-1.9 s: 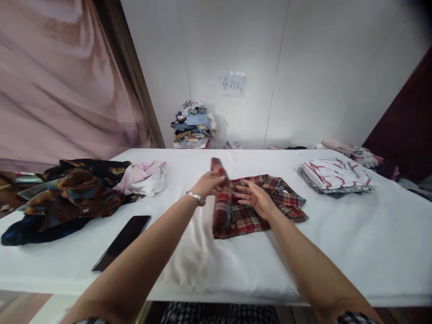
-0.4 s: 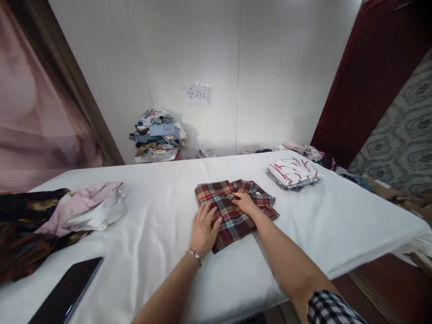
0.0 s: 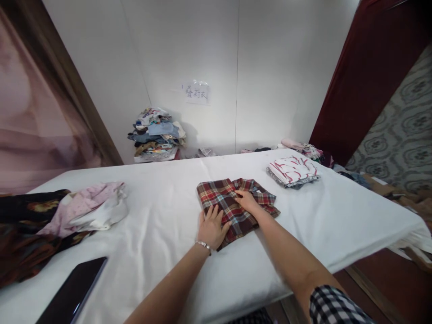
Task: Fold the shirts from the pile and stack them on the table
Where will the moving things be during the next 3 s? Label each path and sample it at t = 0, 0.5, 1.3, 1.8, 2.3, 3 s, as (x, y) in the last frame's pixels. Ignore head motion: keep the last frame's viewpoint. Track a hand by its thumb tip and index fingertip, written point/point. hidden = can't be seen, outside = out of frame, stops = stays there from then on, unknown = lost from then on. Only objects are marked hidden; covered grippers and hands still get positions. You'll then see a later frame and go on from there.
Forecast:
red plaid shirt: (234, 208) (234, 210) (231, 194) (216, 199) (216, 222) (216, 222)
left hand: (229, 221)/(225, 213) (221, 194)/(218, 187) (227, 173)/(224, 176) (191, 224)/(192, 218) (194, 222)/(191, 227) (196, 243)/(197, 227)
right hand: (235, 198)/(232, 191) (263, 224)/(265, 232) (248, 191)/(248, 188) (244, 213)/(241, 208) (243, 210)/(244, 202) (251, 218)/(250, 209)

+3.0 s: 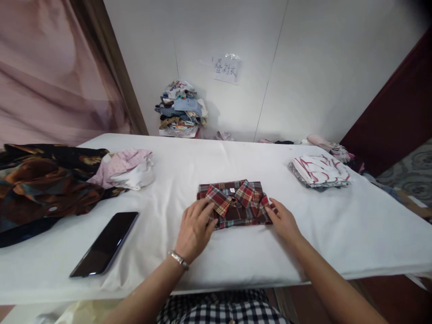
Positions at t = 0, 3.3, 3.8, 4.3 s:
red plaid shirt: (233, 204) (323, 160) hidden hidden
right hand: (267, 208)/(267, 200) (312, 162)/(315, 161) (243, 202)/(239, 197) (211, 235)/(203, 228)

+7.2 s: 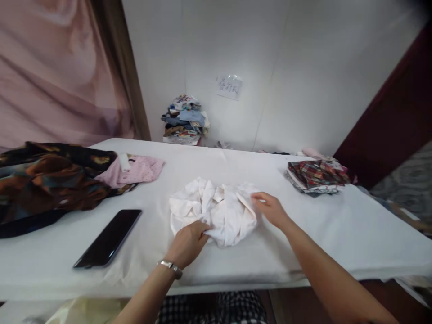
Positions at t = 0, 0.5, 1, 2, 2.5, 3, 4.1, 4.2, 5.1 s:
white shirt: (215, 212) (212, 201) (214, 203) (218, 210) (223, 203) (250, 223) (219, 202) (219, 203) (222, 216)
left hand: (204, 235)/(211, 234) (209, 227)/(206, 224) (222, 213)/(218, 205) (164, 204)/(172, 202) (221, 210)/(223, 217) (199, 200)/(194, 196) (167, 188)/(160, 183) (167, 195)/(159, 190) (192, 225)/(201, 221)
right hand: (250, 201)/(250, 200) (253, 165)/(250, 170) (269, 190)/(269, 194) (285, 198)/(286, 200) (217, 223)/(214, 213) (262, 247)/(254, 236) unknown

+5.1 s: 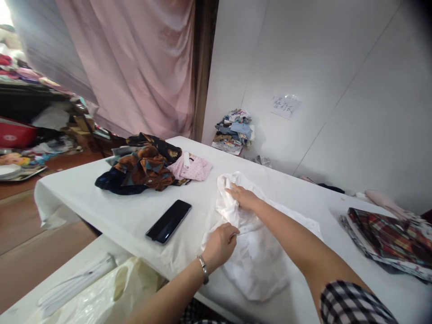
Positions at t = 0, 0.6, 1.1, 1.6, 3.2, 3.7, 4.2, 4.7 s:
white shirt: (257, 238) (249, 192) (273, 155) (267, 211) (276, 222) (266, 211) (270, 211) (276, 227)
left hand: (232, 237)/(241, 237) (260, 252)/(270, 234) (244, 201)/(238, 178) (240, 211)/(241, 203) (293, 281)/(296, 276) (243, 176)/(242, 169) (271, 223)/(269, 229) (279, 244)/(282, 236)
right hand: (239, 202)/(226, 190) (255, 143)/(255, 147) (354, 106)/(344, 125) (321, 225)/(317, 227) unknown

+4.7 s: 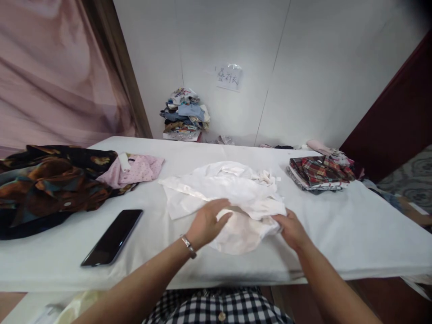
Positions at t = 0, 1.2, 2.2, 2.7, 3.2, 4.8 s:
white shirt: (226, 200) (225, 151) (226, 197) (228, 212) (228, 195) (220, 195)
right hand: (269, 215)/(267, 210) (283, 133)/(284, 132) (305, 219)/(301, 217) (323, 235)/(321, 236) (286, 180)/(286, 180) (282, 211)/(287, 211)

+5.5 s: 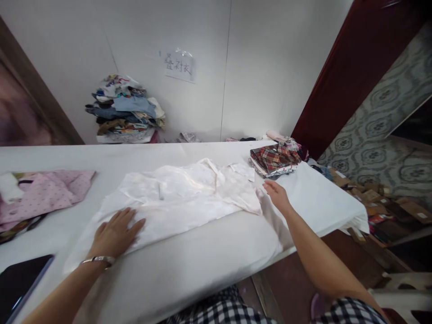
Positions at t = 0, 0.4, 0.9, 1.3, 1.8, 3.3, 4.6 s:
white shirt: (177, 202) (177, 203) (180, 203) (174, 200) (175, 195) (188, 202) (182, 201)
right hand: (265, 185)/(263, 183) (257, 197)/(255, 193) (256, 183)/(256, 188) (258, 186)/(257, 189) (258, 190)/(258, 196) (251, 195)/(251, 192) unknown

